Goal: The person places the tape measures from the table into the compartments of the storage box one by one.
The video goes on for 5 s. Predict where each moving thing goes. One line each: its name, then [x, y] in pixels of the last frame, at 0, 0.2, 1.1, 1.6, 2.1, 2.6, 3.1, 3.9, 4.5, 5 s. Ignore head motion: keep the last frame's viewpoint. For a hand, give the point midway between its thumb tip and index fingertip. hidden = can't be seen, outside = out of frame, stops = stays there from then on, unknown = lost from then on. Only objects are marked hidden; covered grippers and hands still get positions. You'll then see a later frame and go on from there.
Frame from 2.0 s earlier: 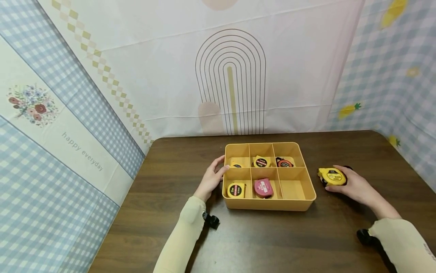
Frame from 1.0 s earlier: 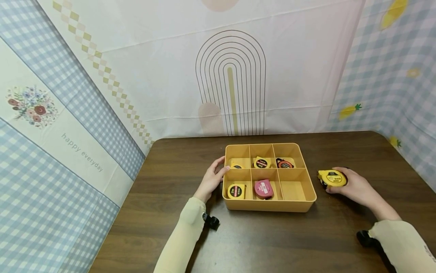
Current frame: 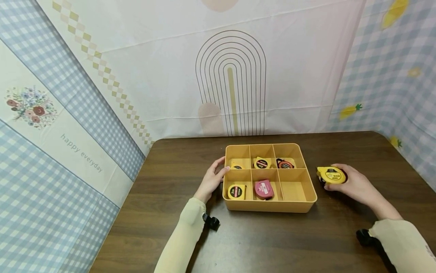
large yellow tape measure: [331, 175] [331, 172] [332, 163] [335, 157] [336, 152] [333, 150] [328, 151] [320, 153] [317, 156] [316, 159]
right hand: [329, 175] [328, 172] [330, 162] [332, 156] [333, 151] [330, 150] [325, 151] [318, 154] [314, 156] [311, 159]

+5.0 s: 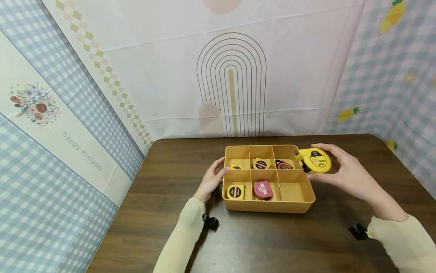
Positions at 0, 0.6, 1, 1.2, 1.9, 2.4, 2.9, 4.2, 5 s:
large yellow tape measure: [315, 160] [314, 163] [314, 165] [313, 166] [311, 170] [309, 170] [305, 175] [300, 181] [299, 181]
right hand: [311, 160] [310, 163] [309, 166] [309, 166] [307, 169] [305, 169] [302, 174] [296, 180] [295, 182]

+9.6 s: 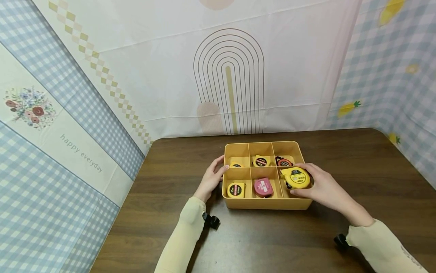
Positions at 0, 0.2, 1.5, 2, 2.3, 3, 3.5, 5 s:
large yellow tape measure: [296, 177] [296, 178] [294, 179] [293, 188] stops
right hand: [294, 177] [294, 177] [293, 178] [294, 168] [295, 166] [297, 163] [302, 161] unknown

